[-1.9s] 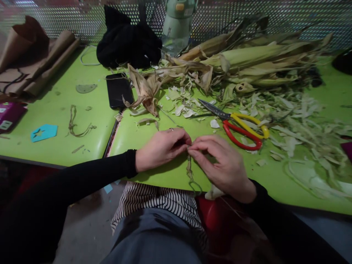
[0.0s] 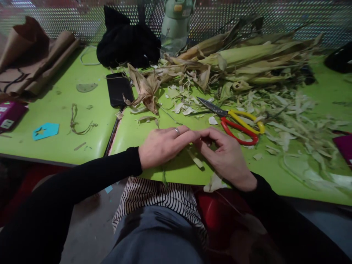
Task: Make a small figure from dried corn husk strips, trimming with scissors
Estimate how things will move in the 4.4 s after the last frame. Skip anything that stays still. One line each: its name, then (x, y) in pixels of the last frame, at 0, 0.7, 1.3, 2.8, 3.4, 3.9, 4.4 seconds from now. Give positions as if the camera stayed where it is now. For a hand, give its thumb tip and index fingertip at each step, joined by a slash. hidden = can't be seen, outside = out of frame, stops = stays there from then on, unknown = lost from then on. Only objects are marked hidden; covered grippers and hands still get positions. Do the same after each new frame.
small corn husk figure: (190, 154) (184, 145) (180, 141) (178, 100) (175, 107) (172, 102) (171, 105)
red and yellow handled scissors: (227, 117) (227, 117) (227, 117) (216, 116) (213, 122) (223, 128) (223, 133)
left hand: (186, 140)/(195, 136) (177, 126)/(178, 128) (171, 129)/(171, 127) (179, 94)/(174, 104) (180, 105)/(173, 102) (178, 106)/(169, 102) (177, 109)/(179, 102)
right hand: (194, 138)/(192, 140) (195, 146)/(193, 148) (215, 133)/(210, 128) (207, 128)/(211, 122) (207, 135)/(208, 124) (215, 143)/(214, 129) unknown

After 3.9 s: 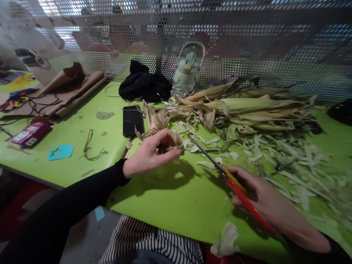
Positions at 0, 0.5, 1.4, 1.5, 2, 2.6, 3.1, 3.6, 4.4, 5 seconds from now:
small corn husk figure: (178, 145) (177, 147) (177, 158) (178, 160) (178, 159) (176, 160) (176, 149) (178, 152) stops
red and yellow handled scissors: (227, 176) (228, 181) (229, 188) (227, 188) (224, 187) (228, 190) (235, 172) (229, 174) (219, 177) (223, 171)
left hand: (183, 151)/(175, 144) (182, 153)/(184, 145) (177, 164)/(191, 145) (176, 164)/(191, 147) (175, 159)/(189, 145) (172, 162)/(189, 145) (179, 147)/(177, 144) (182, 151)/(180, 148) (184, 156)/(184, 154) (180, 150)/(181, 147)

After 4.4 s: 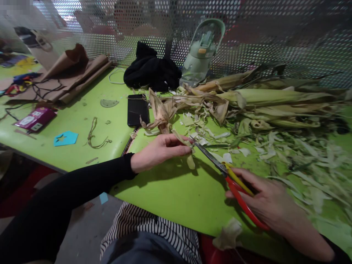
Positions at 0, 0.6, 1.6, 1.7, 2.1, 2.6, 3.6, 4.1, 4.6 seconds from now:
small corn husk figure: (188, 146) (186, 145) (187, 139) (188, 139) (200, 160) (202, 167) (203, 163) (198, 152) (192, 142)
red and yellow handled scissors: (227, 173) (233, 168) (232, 165) (233, 157) (222, 153) stops
left hand: (193, 149)/(193, 147) (189, 143)/(190, 140) (185, 135)/(182, 134) (186, 136)/(182, 135) (200, 160)/(193, 156) (196, 159)/(187, 164) (208, 163)/(200, 161) (202, 147)/(194, 152) (191, 140)/(187, 140)
right hand: (223, 186)/(220, 173) (224, 178)/(228, 168) (223, 173)/(230, 166) (230, 166)/(237, 161) (208, 168)/(206, 172) (212, 169)/(213, 183) (205, 162)/(208, 164) (217, 158)/(218, 154) (226, 164)/(233, 158)

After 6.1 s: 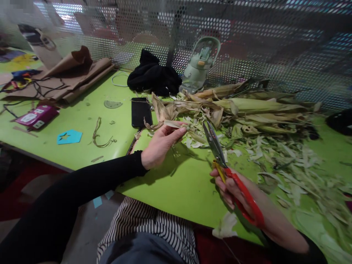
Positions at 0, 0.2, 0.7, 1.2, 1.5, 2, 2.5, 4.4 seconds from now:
red and yellow handled scissors: (222, 167) (218, 167) (209, 164) (204, 163) (205, 163) (203, 165) (206, 168) hidden
left hand: (186, 128)/(184, 125) (184, 125)/(181, 124) (185, 122)/(181, 120) (183, 121)/(178, 121) (185, 123)/(181, 123) (186, 126)/(182, 125) (190, 128)/(184, 129) (194, 130)/(186, 125)
right hand: (221, 173)/(211, 174) (213, 173)/(207, 176) (207, 166)/(202, 175) (202, 165)/(193, 172) (202, 167)/(194, 173) (192, 171)/(195, 173) (203, 178)/(193, 174) unknown

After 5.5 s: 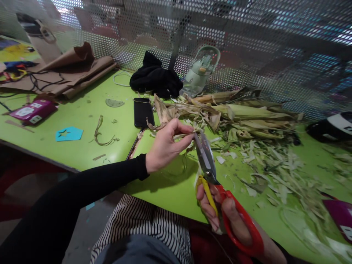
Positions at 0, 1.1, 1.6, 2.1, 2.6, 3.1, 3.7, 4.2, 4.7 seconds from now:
small corn husk figure: (194, 133) (196, 133) (207, 145) (198, 145) (204, 144) (201, 144) (201, 146) (202, 145) (200, 147)
red and yellow handled scissors: (213, 183) (214, 184) (221, 181) (226, 178) (231, 175) (225, 164) (224, 164) (226, 168) (233, 165)
left hand: (195, 134)/(189, 133) (195, 130)/(189, 134) (203, 151)/(205, 148) (208, 148)/(193, 141) (205, 145)/(199, 134) (201, 144)/(202, 136) (203, 147)/(202, 139) (205, 148)/(202, 140) (198, 144)/(202, 142)
right hand: (222, 194)/(197, 198) (230, 196)/(198, 201) unknown

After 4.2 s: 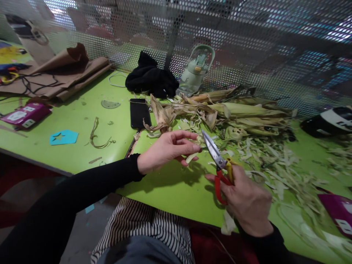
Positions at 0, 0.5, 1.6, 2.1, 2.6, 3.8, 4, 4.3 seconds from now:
small corn husk figure: (198, 144) (196, 147) (200, 150) (204, 151) (206, 150) (193, 139) (190, 133) (187, 126)
red and yellow handled scissors: (223, 166) (231, 163) (225, 159) (225, 159) (225, 159) (225, 161) (247, 154) (231, 171)
left hand: (201, 147)/(198, 140) (195, 144)/(199, 142) (201, 155)/(197, 148) (198, 152)/(197, 146) (206, 153)/(201, 154) (194, 137)/(192, 139) (190, 130)/(187, 133) (187, 124)/(184, 125)
right hand: (214, 170)/(224, 174) (222, 168)/(232, 171) (209, 155)/(205, 157) (208, 155)/(206, 162) (212, 152)/(207, 151) (231, 171)/(237, 164) (241, 167)/(243, 163) (244, 178)/(216, 185)

